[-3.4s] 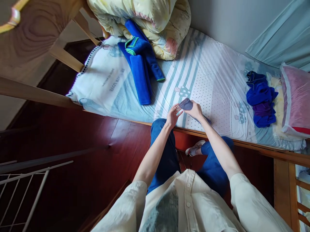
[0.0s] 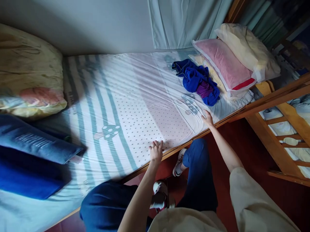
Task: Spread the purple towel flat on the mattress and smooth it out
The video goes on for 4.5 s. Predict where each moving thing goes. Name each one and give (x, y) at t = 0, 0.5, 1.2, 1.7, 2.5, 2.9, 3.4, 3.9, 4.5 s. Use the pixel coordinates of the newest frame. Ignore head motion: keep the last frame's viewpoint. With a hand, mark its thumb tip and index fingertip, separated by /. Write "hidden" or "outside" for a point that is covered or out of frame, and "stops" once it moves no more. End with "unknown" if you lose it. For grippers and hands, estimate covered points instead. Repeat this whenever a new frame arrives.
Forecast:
purple towel: (204, 90) (204, 90) (232, 49) (288, 104) (263, 230) outside outside (149, 221) (153, 216)
left hand: (161, 148)/(161, 141) (159, 150)/(160, 143) (162, 157)/(165, 146) (227, 147)/(213, 126) outside/(120, 205) unknown
right hand: (202, 115)/(201, 108) (203, 96)/(202, 97) (275, 6)/outside unknown

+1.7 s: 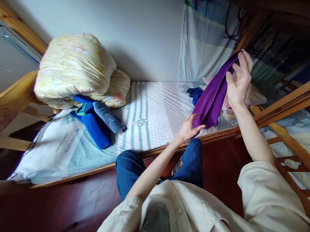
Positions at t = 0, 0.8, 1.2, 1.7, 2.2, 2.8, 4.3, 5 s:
purple towel: (213, 98) (198, 125) (167, 142) (187, 148) (165, 131) (165, 137) (168, 122) (167, 125)
left hand: (204, 125)/(198, 115) (157, 119)/(158, 123) (150, 134)/(147, 129) (118, 146)/(122, 148) (85, 123)/(88, 120) (93, 124)/(92, 126) (127, 150)/(128, 153) (125, 151)/(126, 153)
right hand: (225, 70)/(234, 50) (239, 105)/(255, 90) (227, 130)/(226, 132) (245, 129)/(244, 129) (237, 116)/(234, 115) (229, 119)/(229, 119) (201, 131)/(198, 131) (203, 135)/(200, 135)

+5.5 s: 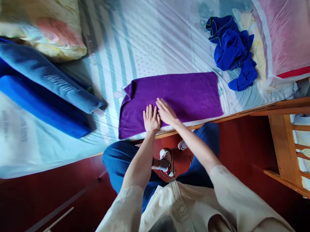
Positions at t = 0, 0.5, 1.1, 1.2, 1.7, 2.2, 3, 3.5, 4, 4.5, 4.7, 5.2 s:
purple towel: (172, 101) (168, 100) (172, 99) (176, 98) (181, 97) (179, 98) (180, 97) (176, 98) (167, 102) (165, 101) stops
left hand: (159, 114)/(156, 105) (157, 116)/(155, 106) (156, 116)/(155, 107) (156, 116)/(154, 107) (134, 112)/(126, 105) (119, 89)/(112, 83) (145, 93)/(141, 85) (158, 105)/(156, 97) (160, 108)/(158, 99) stops
right hand: (160, 110)/(156, 102) (174, 108)/(171, 102) (210, 103)/(211, 96) (210, 103)/(211, 95) (209, 104)/(210, 96) (209, 104)/(210, 96) (209, 104)/(211, 96) (210, 103)/(211, 96) (212, 102)/(213, 96) (180, 90)/(182, 83) (204, 84)/(208, 78) (214, 76)/(210, 73)

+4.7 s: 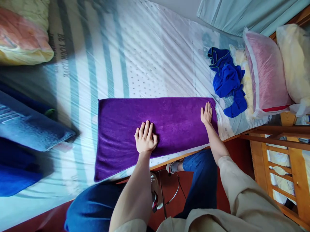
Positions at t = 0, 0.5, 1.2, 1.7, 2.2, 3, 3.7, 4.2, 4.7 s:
purple towel: (161, 130) (162, 129) (160, 130) (162, 129) (163, 128) (181, 138) (181, 138) (177, 127) (178, 129)
left hand: (155, 133)/(153, 122) (155, 133)/(153, 122) (155, 134)/(153, 122) (154, 133)/(153, 122) (154, 134)/(152, 123) (108, 188)/(95, 181) (122, 141)/(122, 128) (113, 105)/(100, 94) (140, 144)/(138, 131)
right hand: (202, 108)/(206, 102) (212, 101)/(208, 97) (205, 100)/(207, 94) (203, 101)/(206, 95) (207, 101)/(209, 95) (194, 174)/(191, 167) (173, 165)/(170, 152) (167, 162)/(162, 150) (163, 165)/(159, 156)

